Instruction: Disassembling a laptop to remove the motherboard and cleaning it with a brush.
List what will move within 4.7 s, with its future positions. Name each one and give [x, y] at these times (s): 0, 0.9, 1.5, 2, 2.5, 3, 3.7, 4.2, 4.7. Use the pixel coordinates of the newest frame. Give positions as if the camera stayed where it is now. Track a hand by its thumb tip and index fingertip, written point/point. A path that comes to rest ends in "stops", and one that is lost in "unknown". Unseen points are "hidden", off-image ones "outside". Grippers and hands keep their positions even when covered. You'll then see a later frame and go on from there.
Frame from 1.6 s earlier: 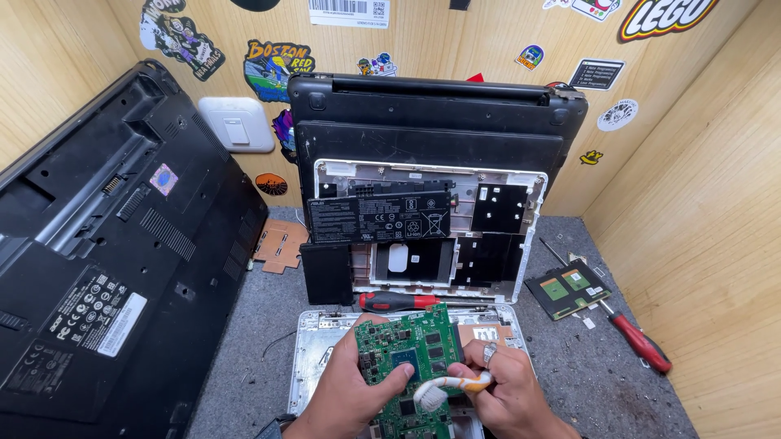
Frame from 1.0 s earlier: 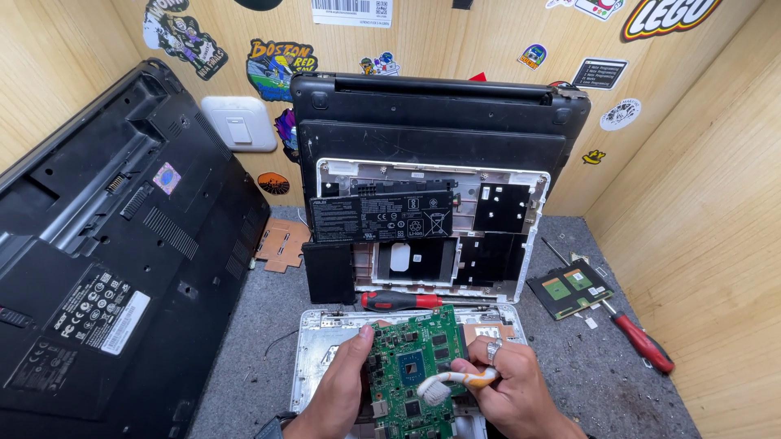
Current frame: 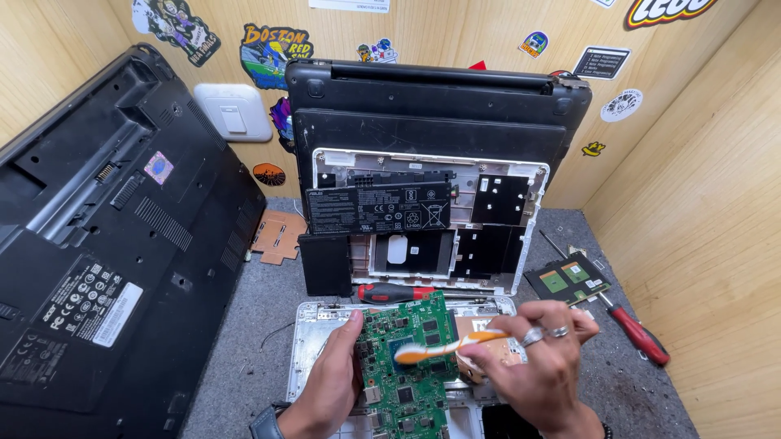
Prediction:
orange and white toothbrush: [470, 340] [458, 358] [472, 339] [463, 346] [473, 339] [466, 348] [462, 351] [477, 335] [461, 351]
left hand: [356, 312]/[381, 312] [355, 313]/[378, 308] [357, 314]/[381, 313] [359, 314]/[375, 318] [358, 314]/[384, 313] [360, 314]/[368, 313] [382, 325]/[358, 353] [381, 323]/[357, 354] [383, 324]/[374, 357]
right hand: [460, 348]/[494, 327] [445, 373]/[478, 341] [458, 353]/[489, 331] [451, 359]/[479, 336] [459, 350]/[489, 330] [453, 360]/[480, 338] [451, 359]/[479, 342] [462, 348]/[487, 330] [450, 363]/[476, 342]

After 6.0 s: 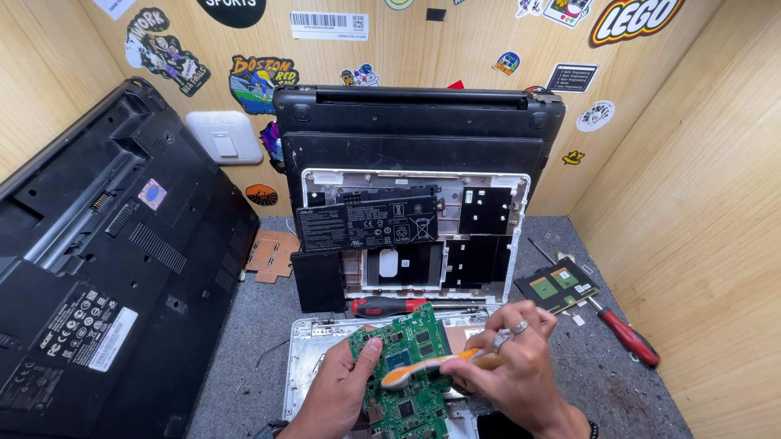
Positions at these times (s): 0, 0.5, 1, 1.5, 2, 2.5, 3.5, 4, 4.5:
orange and white toothbrush: [456, 359] [465, 348] [466, 346] [457, 358] [474, 339] [463, 358] stops
left hand: [379, 338]/[368, 371] [378, 339]/[362, 370] [380, 337]/[384, 363] [378, 337]/[363, 371] [377, 338]/[364, 369] [380, 337]/[368, 370] [377, 335]/[380, 365] [380, 339]/[366, 370] [375, 339]/[350, 370]
right hand: [447, 366]/[471, 345] [451, 361]/[478, 341] [453, 358]/[479, 341] [446, 370]/[472, 352] [459, 353]/[483, 333] [452, 369]/[481, 348] [458, 362]/[490, 346] stops

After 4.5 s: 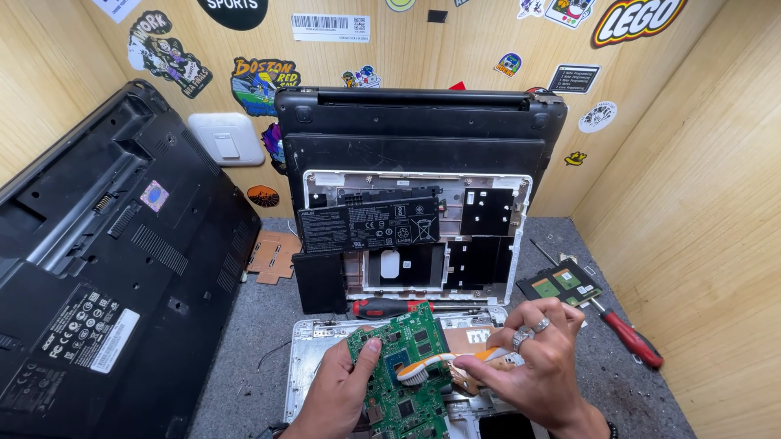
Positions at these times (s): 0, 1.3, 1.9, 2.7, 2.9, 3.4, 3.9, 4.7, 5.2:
orange and white toothbrush: [467, 357] [465, 361] [459, 364] [471, 347] [456, 367] [472, 344] [456, 367] [462, 354] [493, 315]
left hand: [376, 341]/[351, 372] [380, 341]/[370, 371] [376, 343]/[357, 374] [380, 342]/[358, 372] [380, 341]/[365, 371] [379, 341]/[361, 372] [375, 337]/[358, 369] [376, 338]/[357, 372] [378, 341]/[377, 366]
right hand: [456, 367]/[491, 353] [454, 367]/[488, 352] [448, 373]/[480, 355] [457, 361]/[482, 341] [447, 379]/[478, 359] [459, 356]/[483, 339] [446, 376]/[477, 356] [450, 368]/[481, 349] [483, 325]/[509, 323]

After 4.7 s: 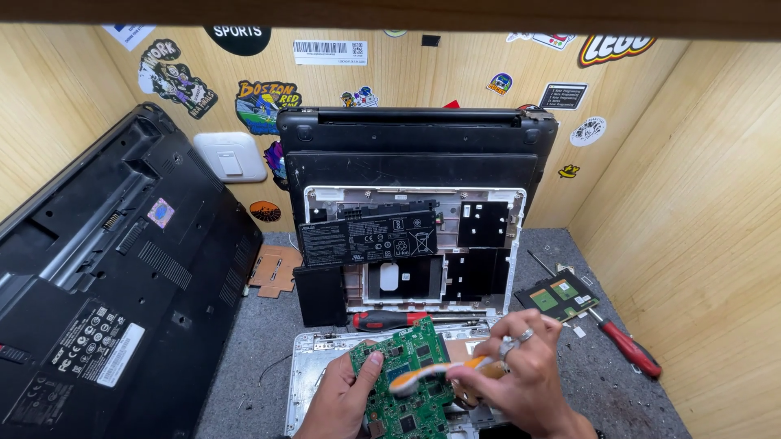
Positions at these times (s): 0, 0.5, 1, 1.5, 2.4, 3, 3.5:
orange and white toothbrush: [461, 366] [491, 326] [471, 360] [480, 375] [483, 344] [482, 329] [473, 350]
left hand: [376, 351]/[357, 385] [378, 353]/[377, 379] [379, 353]/[358, 384] [379, 351]/[400, 356] [378, 353]/[371, 378] [380, 354]/[359, 384] [379, 353]/[361, 385]
right hand: [449, 380]/[480, 360] [482, 336]/[507, 334] [462, 368]/[486, 357] [478, 377]/[502, 361] [480, 354]/[492, 340] [481, 340]/[493, 331] [474, 363]/[483, 349]

